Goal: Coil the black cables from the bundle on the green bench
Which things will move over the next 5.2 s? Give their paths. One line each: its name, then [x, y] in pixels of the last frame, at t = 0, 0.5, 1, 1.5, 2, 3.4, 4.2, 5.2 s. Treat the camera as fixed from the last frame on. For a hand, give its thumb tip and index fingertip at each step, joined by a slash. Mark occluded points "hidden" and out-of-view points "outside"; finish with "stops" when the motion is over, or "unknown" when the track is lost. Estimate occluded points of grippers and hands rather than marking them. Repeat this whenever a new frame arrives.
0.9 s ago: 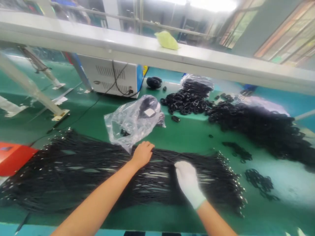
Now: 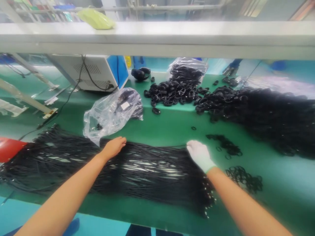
black cable: hidden hidden hidden hidden hidden hidden [137, 219] [171, 220]
left hand: [124, 144]/[125, 145] [125, 143]/[125, 144] [128, 149]/[130, 146] [179, 171]/[182, 167] [180, 182]/[185, 177] [153, 226]/[155, 218] [140, 218]/[139, 214] [174, 223]/[171, 219]
right hand: [188, 145]/[187, 146] [174, 158]/[172, 157] [201, 159]/[198, 153] [205, 167]/[200, 164] [187, 163]/[184, 159] [194, 202]/[187, 180] [172, 197]/[168, 189] [184, 203]/[183, 199]

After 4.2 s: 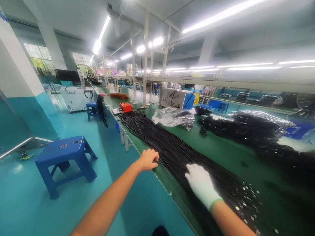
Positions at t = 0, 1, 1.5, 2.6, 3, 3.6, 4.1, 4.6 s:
black cable: [156, 164] [178, 187] [185, 183] hidden hidden outside hidden hidden
left hand: [157, 165]/[158, 162] [179, 193]/[178, 185] [180, 183]/[179, 182] outside outside outside outside outside
right hand: [189, 172]/[188, 167] [200, 174]/[199, 177] [218, 216]/[211, 212] unknown

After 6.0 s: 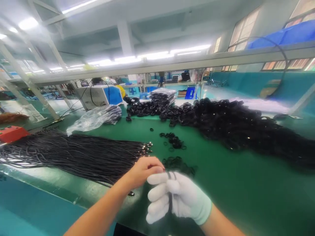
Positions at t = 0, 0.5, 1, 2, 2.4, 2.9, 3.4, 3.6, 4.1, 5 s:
black cable: [171, 189] [169, 190] [173, 180] [168, 186] [173, 175] [175, 190] [132, 205] [171, 207] [169, 193] [160, 183]
left hand: [161, 169]/[162, 174] [165, 189]/[159, 190] [152, 172]/[154, 177] [151, 177]/[152, 186] [158, 191]/[158, 197] [121, 174]/[127, 170] [68, 205]/[76, 196] [163, 198]/[174, 195] [166, 179]/[169, 184] [158, 168]/[159, 173]
right hand: [171, 183]/[155, 182] [164, 179]/[155, 178] [173, 169]/[162, 167] [168, 175]/[160, 170] [173, 161]/[165, 156] [173, 175]/[158, 173] [155, 229]/outside [160, 228]/outside [174, 171]/[142, 202] [167, 161]/[139, 191]

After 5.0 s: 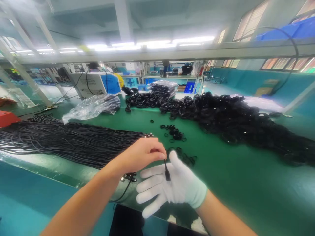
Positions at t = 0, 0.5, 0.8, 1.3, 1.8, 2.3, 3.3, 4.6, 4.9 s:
black cable: [166, 169] [185, 158] [173, 176] [159, 195] [173, 166] [164, 182] [165, 187] [170, 174] [163, 193]
right hand: [173, 149]/[145, 176] [182, 156]/[163, 151] [189, 134]/[181, 130] [158, 191]/[135, 192] [172, 149]/[168, 147] [166, 183]/[153, 181] unknown

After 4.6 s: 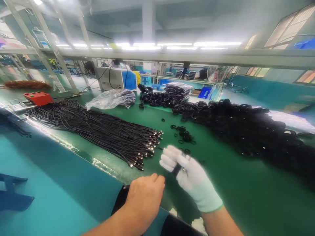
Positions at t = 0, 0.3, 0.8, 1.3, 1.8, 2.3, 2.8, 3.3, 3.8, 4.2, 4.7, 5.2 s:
black cable: [178, 168] [170, 182] [168, 187] [168, 191] [168, 174] [166, 176] [170, 182] [173, 184] [169, 175] [176, 168] [175, 170] [181, 169]
left hand: [157, 183]/[160, 189] [168, 176]/[161, 174] [164, 165]/[162, 169] [165, 170]/[162, 170] [161, 167]/[165, 166] [159, 171]/[163, 169] [165, 173]/[177, 173] [167, 169]/[178, 170] [165, 163]/[176, 165] [169, 157]/[174, 155] [172, 162]/[173, 161] [173, 157]/[173, 156]
right hand: [179, 154]/[171, 148] [167, 169]/[163, 170] [164, 177]/[162, 178] unknown

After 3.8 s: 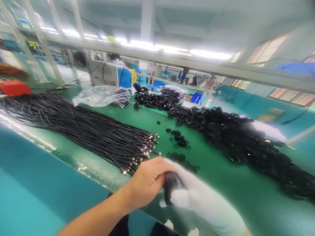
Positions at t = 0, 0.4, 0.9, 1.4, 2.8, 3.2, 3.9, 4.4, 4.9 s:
black cable: [171, 186] [178, 178] [175, 180] [181, 178] [196, 164] [194, 158] [196, 158] [198, 158] [181, 168]
small black rubber band: hidden hidden hidden hidden [171, 157] [181, 153] [182, 155] [182, 157] [185, 179]
left hand: [166, 172]/[178, 175] [170, 166]/[175, 163] [171, 170]/[172, 169] [172, 165]/[172, 163] [166, 159]/[167, 159] [182, 157]/[178, 161] unknown

